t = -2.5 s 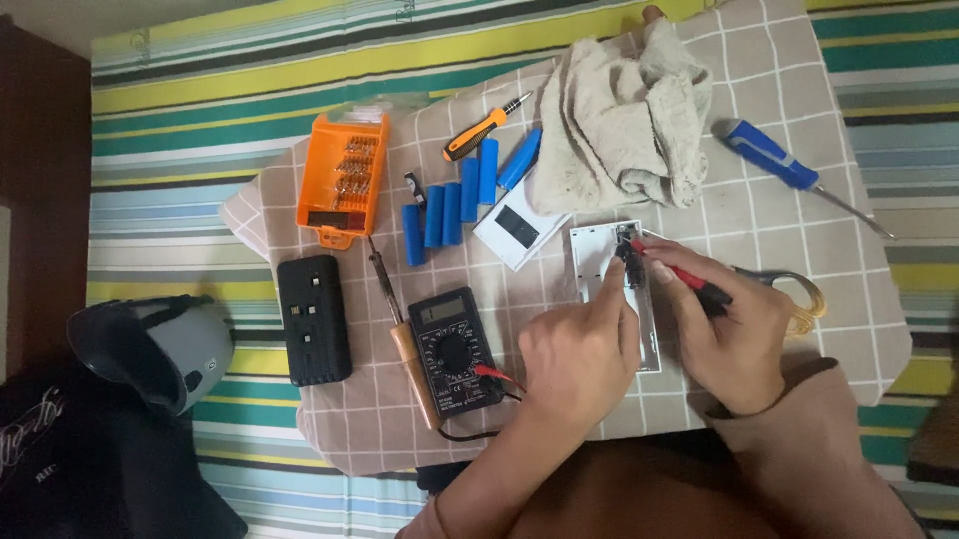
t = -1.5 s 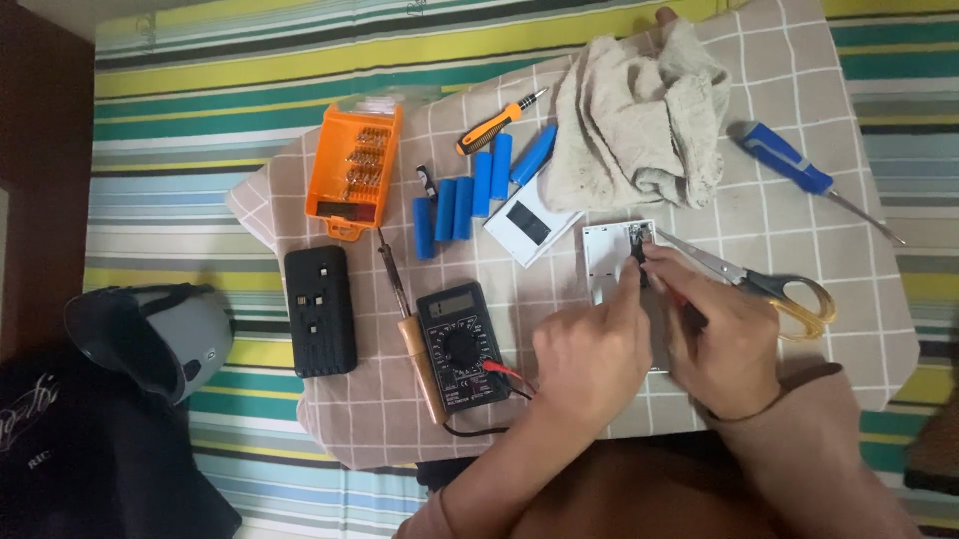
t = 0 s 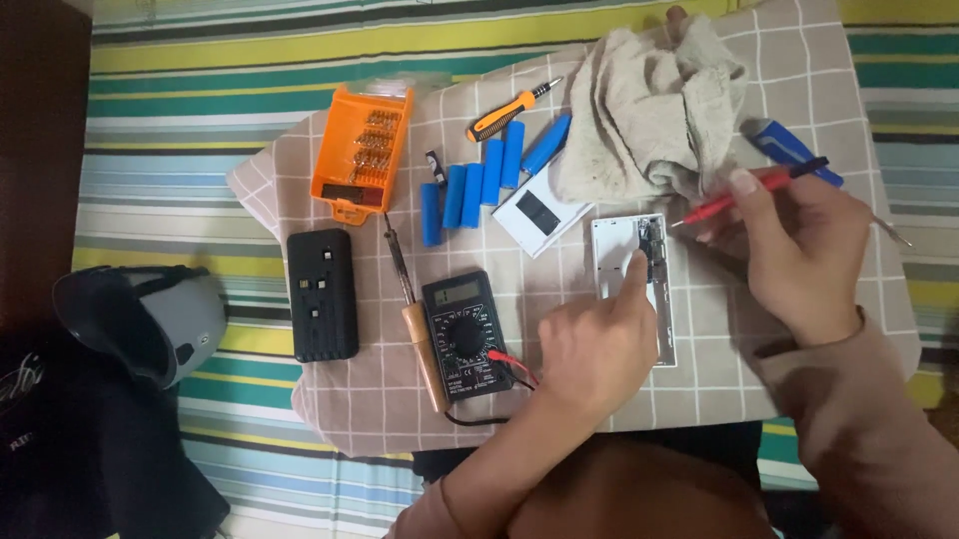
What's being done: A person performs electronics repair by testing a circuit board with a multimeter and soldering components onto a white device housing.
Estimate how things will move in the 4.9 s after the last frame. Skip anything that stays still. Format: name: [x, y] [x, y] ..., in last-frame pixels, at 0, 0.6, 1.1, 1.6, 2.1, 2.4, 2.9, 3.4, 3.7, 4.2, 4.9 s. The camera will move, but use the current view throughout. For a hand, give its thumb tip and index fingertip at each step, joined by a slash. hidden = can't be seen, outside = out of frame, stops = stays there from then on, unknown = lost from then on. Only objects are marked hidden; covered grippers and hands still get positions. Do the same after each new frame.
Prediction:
red multimeter probe: [745, 192] [711, 194] [709, 195] [709, 197] [743, 206] [719, 208] [700, 216] [706, 221] [696, 219] [690, 222] [684, 223]
black multimeter probe: [644, 252] [644, 253] [643, 253] [643, 253] [640, 252] [620, 259] [617, 255] stops
left hand: [634, 301]/[639, 253] [640, 301]/[640, 258] [641, 300]/[638, 258] [640, 298]/[636, 259] [633, 294]/[634, 253] [619, 299]/[614, 262] [615, 297]/[607, 255] [614, 298]/[605, 253] stops
right hand: [735, 177]/[725, 187] [696, 183]/[689, 197] [696, 181]/[691, 201] [691, 186]/[678, 208] [689, 204]/[718, 226] [652, 224]/[703, 232] [640, 233]/[673, 229] [635, 305]/[684, 233] [633, 287]/[686, 235] [631, 283]/[669, 232] [634, 261]/[657, 229]

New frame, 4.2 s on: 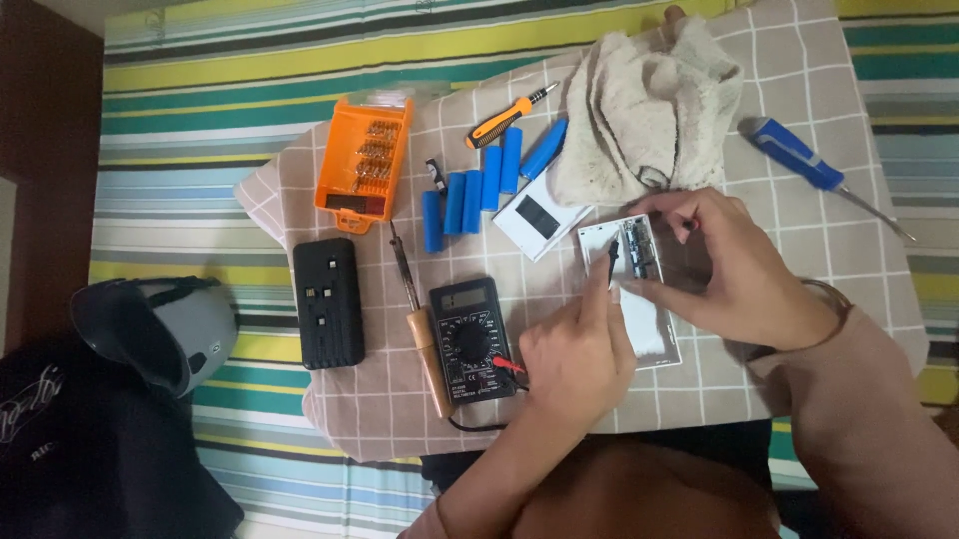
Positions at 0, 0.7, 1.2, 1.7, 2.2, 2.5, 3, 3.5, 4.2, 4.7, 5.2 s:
red multimeter probe: [688, 223] [682, 224] [680, 224] [683, 222] [686, 215] [687, 212] [701, 219] [701, 221] [707, 218] [700, 221] [693, 221]
right hand: [631, 285]/[667, 234] [633, 263]/[655, 231] [641, 245]/[658, 227] [644, 242]/[661, 228] [649, 236]/[654, 208] [650, 234]/[653, 207] [654, 276]/[692, 245] [652, 276]/[694, 244] [656, 286]/[690, 246] [652, 283]/[695, 247] [645, 291]/[681, 254]

